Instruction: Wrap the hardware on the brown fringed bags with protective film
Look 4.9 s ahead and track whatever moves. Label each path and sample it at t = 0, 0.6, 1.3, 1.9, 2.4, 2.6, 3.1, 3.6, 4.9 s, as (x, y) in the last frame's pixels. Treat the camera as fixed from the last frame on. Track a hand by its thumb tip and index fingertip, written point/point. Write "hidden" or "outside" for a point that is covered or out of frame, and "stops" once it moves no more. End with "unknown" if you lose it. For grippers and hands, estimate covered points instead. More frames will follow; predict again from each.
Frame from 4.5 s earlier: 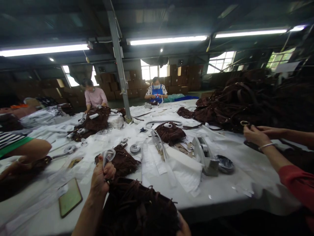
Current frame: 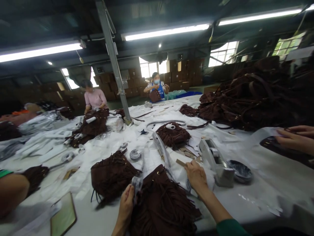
brown fringed bag: (161, 205) (159, 207) (160, 203) (161, 204) (160, 201) (156, 204) (154, 204) (154, 208) (150, 208)
small cardboard strip: (182, 163) hidden hidden hidden hidden hidden hidden hidden (132, 179)
left hand: (135, 186)/(138, 188) (129, 185)/(134, 188) (129, 186)/(132, 193) (135, 187)/(137, 191) (138, 186)/(139, 191) (137, 185)/(137, 191) (137, 185)/(138, 191) (140, 181)/(140, 188) (138, 182)/(135, 190)
right hand: (187, 166)/(187, 167) (147, 185)/(145, 189) (139, 186)/(137, 189) (140, 183)/(139, 189) (142, 184)/(142, 187) (142, 187)/(143, 188) (141, 185)/(145, 191) (140, 181)/(142, 184) (136, 185)/(143, 189)

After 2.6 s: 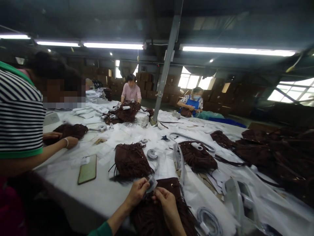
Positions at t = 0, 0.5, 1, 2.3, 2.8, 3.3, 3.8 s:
brown fringed bag: (162, 211) (161, 209) (160, 213) (157, 211) (153, 206) (151, 204) (153, 212)
left hand: (150, 182)/(148, 188) (150, 182)/(149, 189) (153, 181)/(152, 187) (153, 180)/(147, 186) (152, 177)/(146, 180) (153, 179)/(146, 184) (153, 185)/(148, 188)
right hand: (155, 188)/(153, 188) (156, 185)/(155, 193) (156, 181)/(154, 185) (152, 182)/(154, 190) (154, 186)/(153, 180) (156, 181)/(153, 179) (153, 175)/(153, 176)

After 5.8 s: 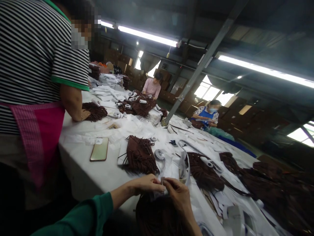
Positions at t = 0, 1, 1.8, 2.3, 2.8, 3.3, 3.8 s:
brown fringed bag: (158, 216) (154, 210) (152, 209) (152, 209) (152, 210) (152, 207) (155, 203)
left hand: (165, 190)/(158, 192) (161, 182)/(158, 185) (159, 174)/(153, 179) (159, 175)/(154, 180) (163, 177)/(155, 182) (162, 174)/(158, 180) (164, 183)/(165, 186)
right hand: (164, 180)/(163, 178) (163, 185)/(158, 177) (162, 185)/(157, 176) (163, 186)/(158, 179) (163, 191)/(160, 181) (165, 187)/(157, 177) (166, 187)/(160, 175)

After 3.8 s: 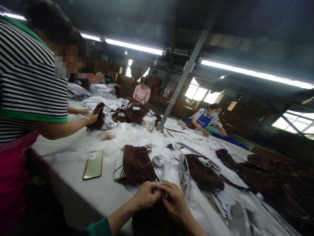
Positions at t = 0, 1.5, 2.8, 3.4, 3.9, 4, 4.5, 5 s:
brown fringed bag: (156, 216) (163, 226) outside outside outside outside outside outside
left hand: (164, 193)/(165, 196) (161, 191)/(157, 196) (155, 198)/(150, 200) (159, 198)/(155, 201) (161, 199)/(158, 203) (162, 200)/(159, 204) (166, 206)/(166, 208) (163, 207)/(165, 208)
right hand: (166, 197)/(159, 184) (173, 204)/(166, 190) unknown

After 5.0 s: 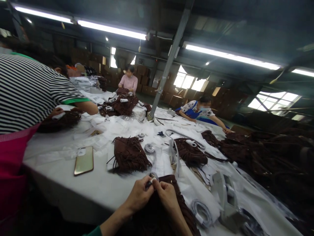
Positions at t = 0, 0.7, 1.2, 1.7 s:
left hand: (155, 184)/(156, 185) (154, 164)/(154, 175) (151, 167)/(155, 180) (149, 171)/(153, 184)
right hand: (154, 179)/(157, 192) (154, 173)/(159, 170) (156, 178)/(156, 173) (155, 178)/(154, 171)

